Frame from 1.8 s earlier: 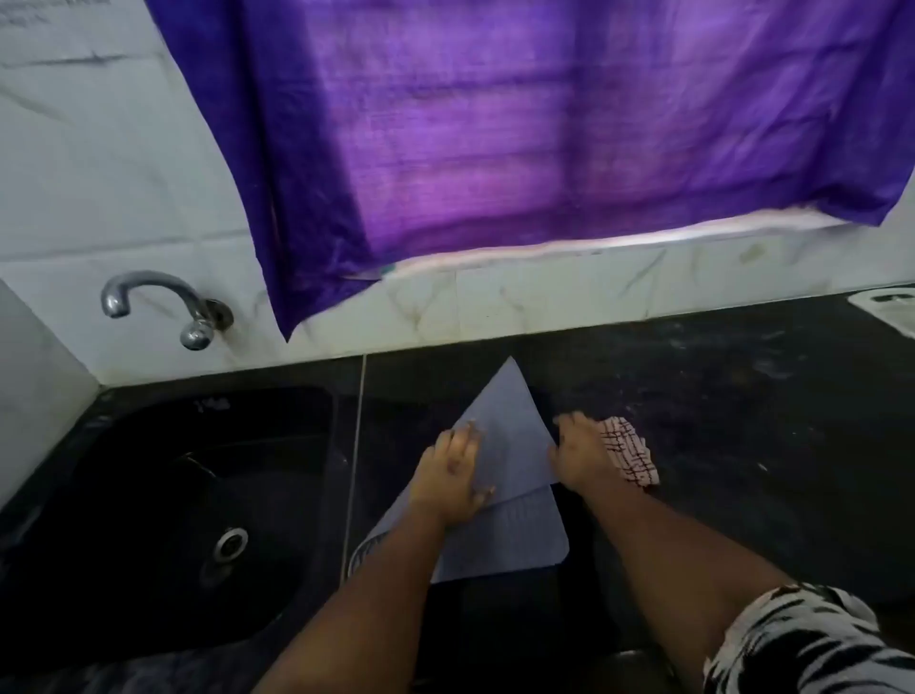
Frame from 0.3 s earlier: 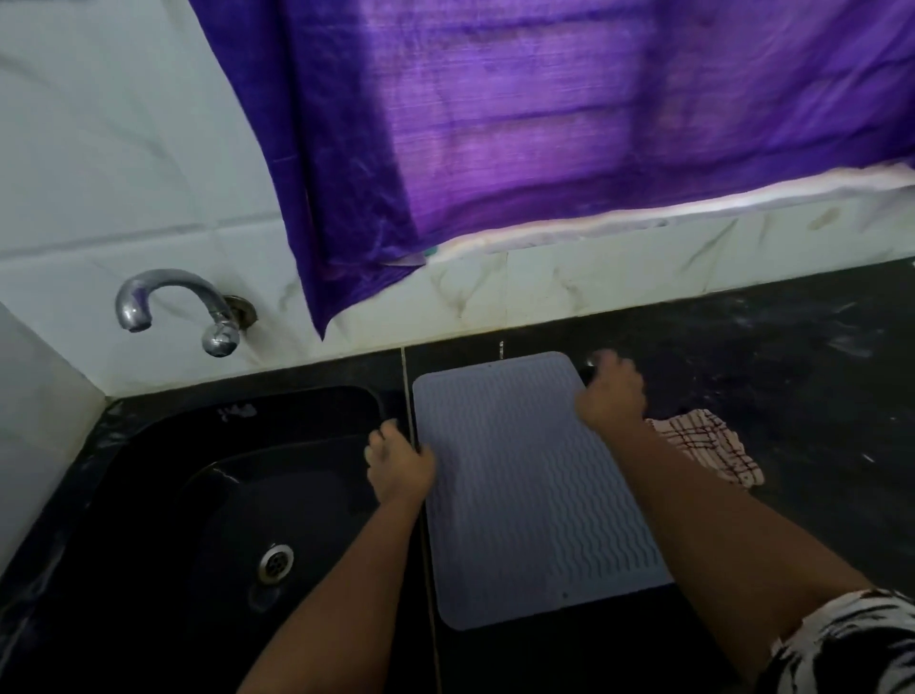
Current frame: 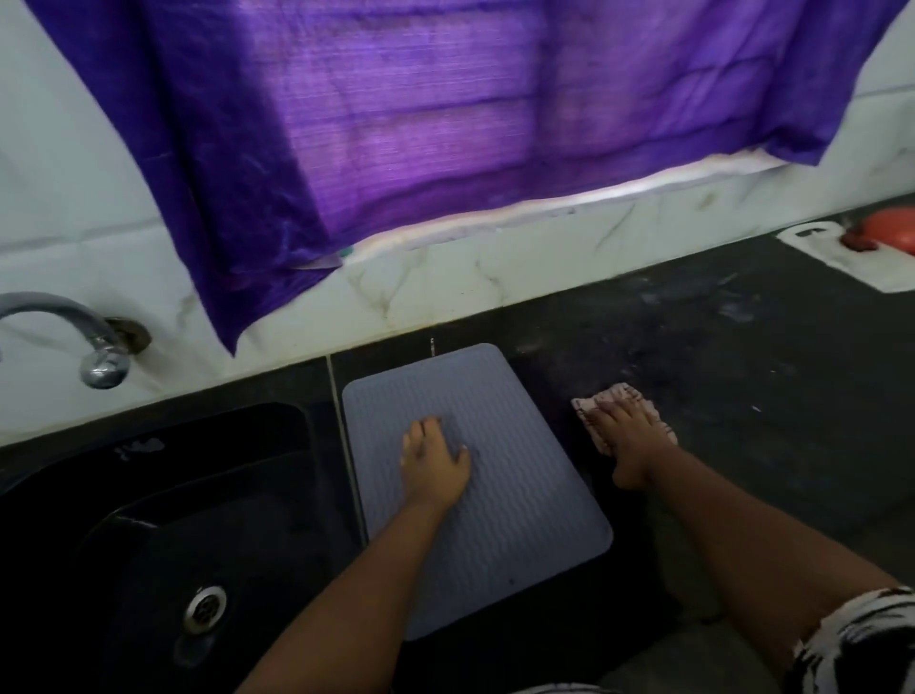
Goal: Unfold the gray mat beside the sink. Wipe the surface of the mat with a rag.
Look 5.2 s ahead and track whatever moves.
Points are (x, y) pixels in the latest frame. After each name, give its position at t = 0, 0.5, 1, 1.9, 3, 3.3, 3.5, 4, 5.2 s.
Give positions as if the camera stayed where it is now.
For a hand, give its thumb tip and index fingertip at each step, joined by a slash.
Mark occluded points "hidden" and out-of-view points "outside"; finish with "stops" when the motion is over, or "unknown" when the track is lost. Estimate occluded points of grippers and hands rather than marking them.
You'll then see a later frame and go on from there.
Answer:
checkered rag: (622, 419) (600, 387) (479, 411) (380, 406) (389, 409) (419, 532) (388, 475) (424, 600) (444, 410)
left hand: (464, 444)/(439, 420) (463, 456)/(434, 439) (380, 460)/(329, 433) (343, 393)/(318, 358) (344, 396)/(342, 390) (356, 398)/(343, 386) (367, 399)/(357, 372) (367, 428)/(363, 406) (393, 441)/(355, 397)
right hand: (613, 469)/(596, 406) (621, 388)/(620, 388) (483, 400)/(466, 401) (358, 410)/(359, 398) (370, 428)/(364, 404) (396, 536)/(396, 527) (376, 472)/(367, 463) (416, 615)/(417, 597) (426, 408)/(410, 402)

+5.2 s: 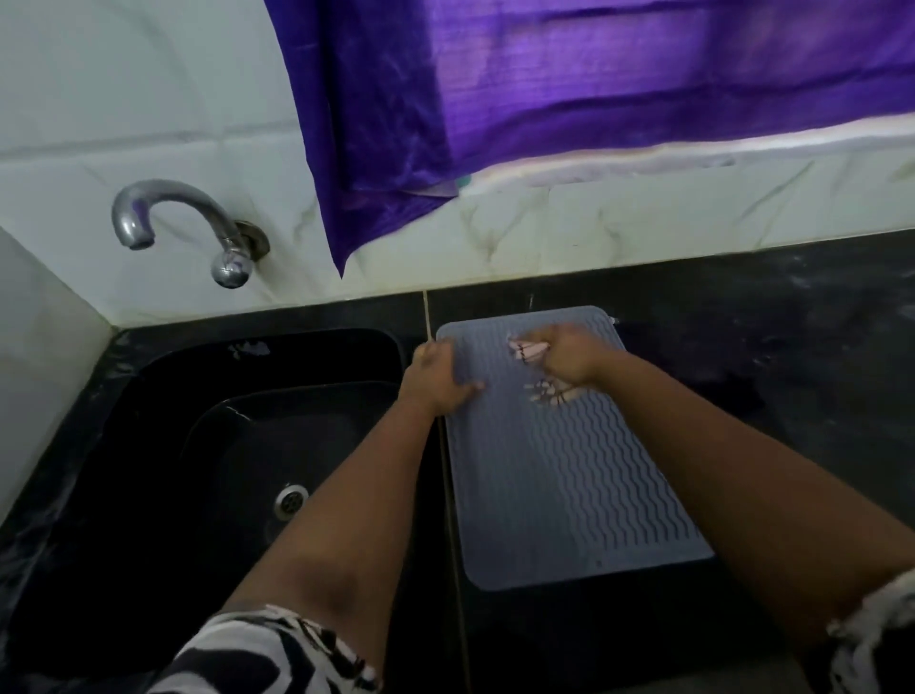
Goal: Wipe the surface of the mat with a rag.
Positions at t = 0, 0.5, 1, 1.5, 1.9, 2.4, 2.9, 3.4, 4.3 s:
checkered rag: (540, 366) (484, 336) (472, 316) (497, 394) (495, 390) (492, 408) (521, 577) (524, 539) (523, 322)
left hand: (485, 387)/(451, 337) (467, 412)/(452, 320) (470, 411)/(450, 319) (467, 406)/(449, 320) (459, 417)/(448, 319) (473, 384)/(461, 346) (467, 395)/(463, 365) (483, 447)/(484, 421) (515, 391)/(484, 320)
right hand: (529, 360)/(512, 350) (472, 356)/(472, 334) (476, 324)/(474, 312) (488, 399)/(495, 392) (482, 416)/(479, 377) (502, 426)/(479, 376) (526, 613)/(513, 568) (526, 585)/(506, 522) (518, 336)/(516, 322)

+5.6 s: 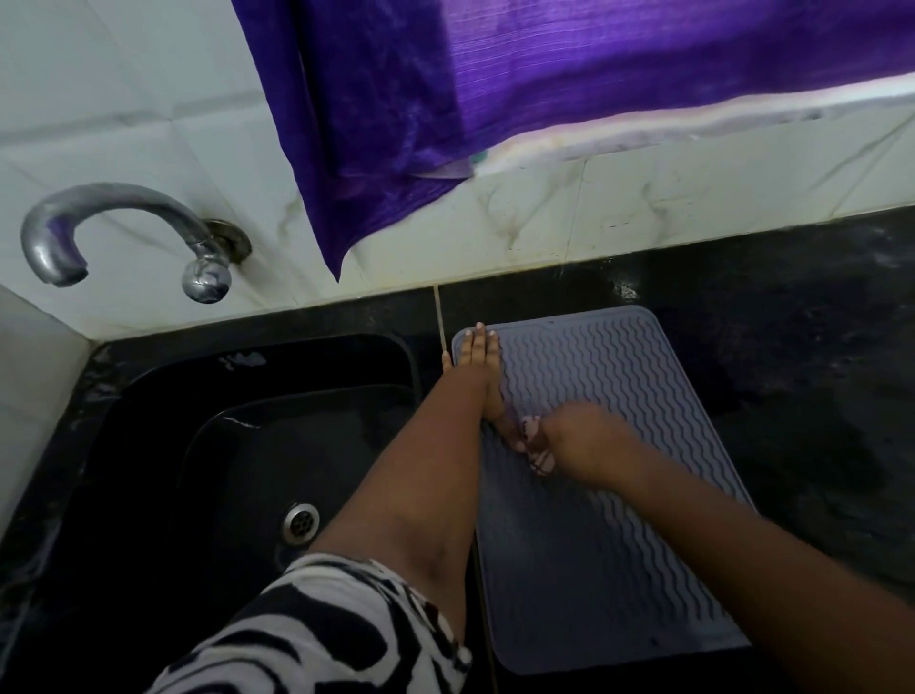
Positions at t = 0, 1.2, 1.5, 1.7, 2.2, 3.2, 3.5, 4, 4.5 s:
checkered rag: (538, 445) (569, 564) (554, 518) (581, 528) (669, 614) (563, 415) (550, 339) (585, 495) (581, 487)
left hand: (511, 431)/(485, 332) (533, 414)/(513, 381) (530, 438)/(518, 397) (530, 473)/(513, 429) (532, 480)/(508, 429) (519, 360)/(518, 321) (511, 353)/(503, 315) (519, 349)/(508, 326) (536, 392)/(522, 356)
right hand: (545, 448)/(540, 432) (563, 573)/(554, 546) (548, 522)/(547, 505) (566, 578)/(551, 512) (669, 612)/(632, 610) (562, 432)/(544, 405) (542, 344)/(538, 346) (578, 513)/(577, 488) (574, 510)/(568, 457)

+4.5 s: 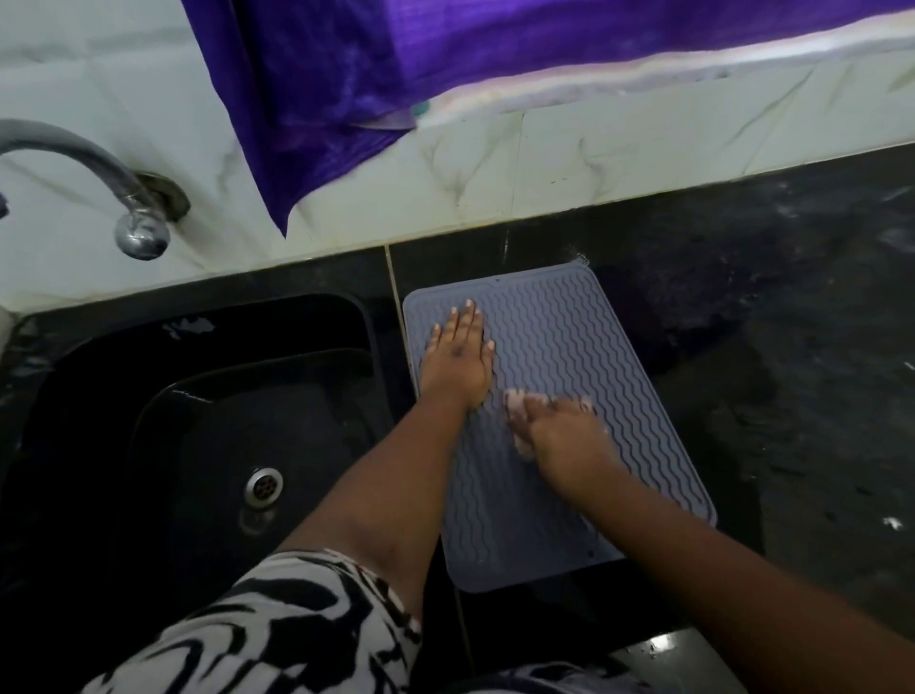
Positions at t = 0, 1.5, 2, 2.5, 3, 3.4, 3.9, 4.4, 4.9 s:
checkered rag: (529, 418) (639, 406) (510, 286) (546, 383) (511, 310) (536, 364) (543, 414) (555, 412) (617, 613)
left hand: (486, 338)/(472, 307) (489, 383)/(471, 385) (486, 311)/(479, 277) (486, 303)/(481, 278) (484, 306)/(479, 276) (485, 303)/(479, 277) (515, 323)/(506, 295) (518, 362)/(514, 346) (526, 379)/(510, 349)
right hand: (523, 438)/(516, 393) (632, 403)/(617, 371) (507, 305)/(493, 271) (542, 398)/(534, 377) (503, 328)/(502, 300) (530, 359)/(530, 366) (547, 429)/(535, 383) (552, 430)/(538, 384) (627, 615)/(583, 553)

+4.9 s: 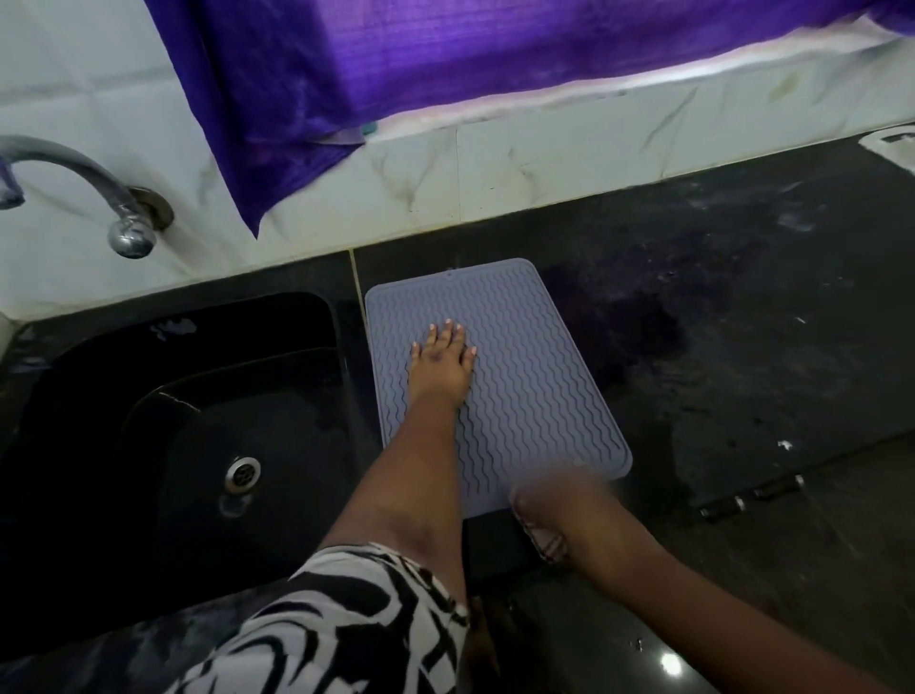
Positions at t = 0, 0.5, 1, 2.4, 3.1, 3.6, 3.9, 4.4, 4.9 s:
checkered rag: (543, 527) (546, 352) (471, 272) (488, 320) (513, 378) (562, 500) (613, 473) (509, 310) (494, 287)
left hand: (469, 347)/(456, 325) (468, 349)/(451, 325) (452, 312)/(444, 289) (472, 310)/(468, 300) (477, 345)/(475, 326) (474, 352)/(468, 327) (469, 356)/(457, 332) (467, 297)/(447, 273) (482, 296)/(471, 268)
right hand: (551, 527)/(515, 482) (547, 350)/(526, 337) (474, 281)/(465, 262) (487, 321)/(483, 311) (506, 387)/(493, 360) (568, 531)/(532, 481) (605, 481)/(583, 456) (513, 312)/(500, 308) (483, 279)/(497, 291)

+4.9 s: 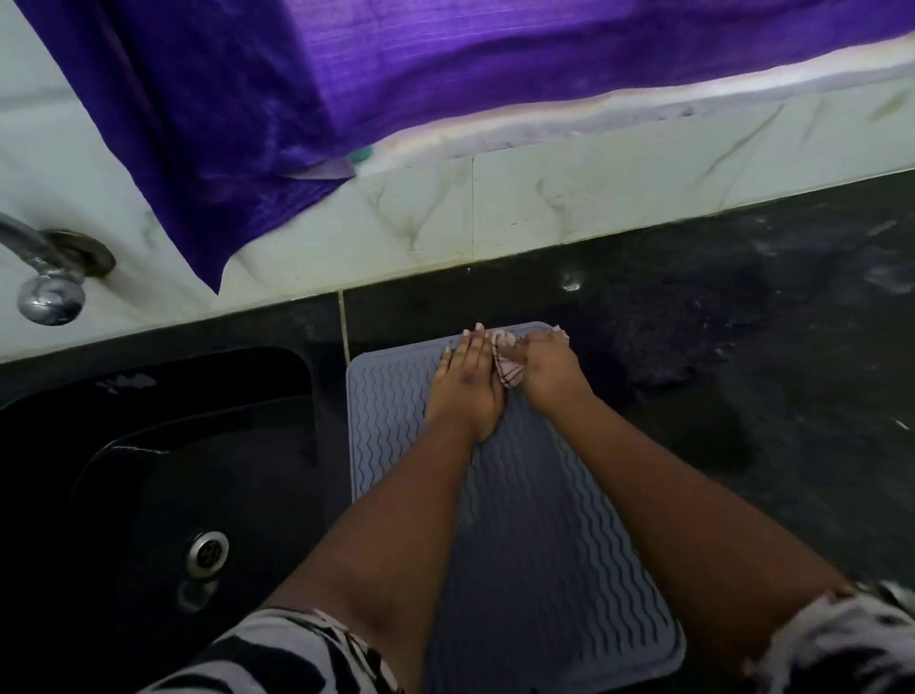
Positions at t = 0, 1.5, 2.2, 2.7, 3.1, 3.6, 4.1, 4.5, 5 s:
checkered rag: (512, 356) (582, 539) (610, 637) (721, 622) (608, 393) (534, 343) (542, 344) (596, 501) (589, 467)
left hand: (497, 368)/(484, 329) (517, 424)/(520, 387) (535, 508)/(533, 455) (534, 507)/(519, 450) (545, 416)/(523, 361) (506, 358)/(496, 324) (509, 356)/(494, 325) (508, 355)/(495, 324) (540, 427)/(525, 390)
right hand: (498, 350)/(515, 358) (575, 542)/(560, 501) (614, 664)/(588, 604) (699, 612)/(681, 578) (599, 393)/(586, 368) (531, 347)/(530, 338) (535, 340)/(539, 347) (600, 514)/(581, 481) (590, 480)/(574, 447)

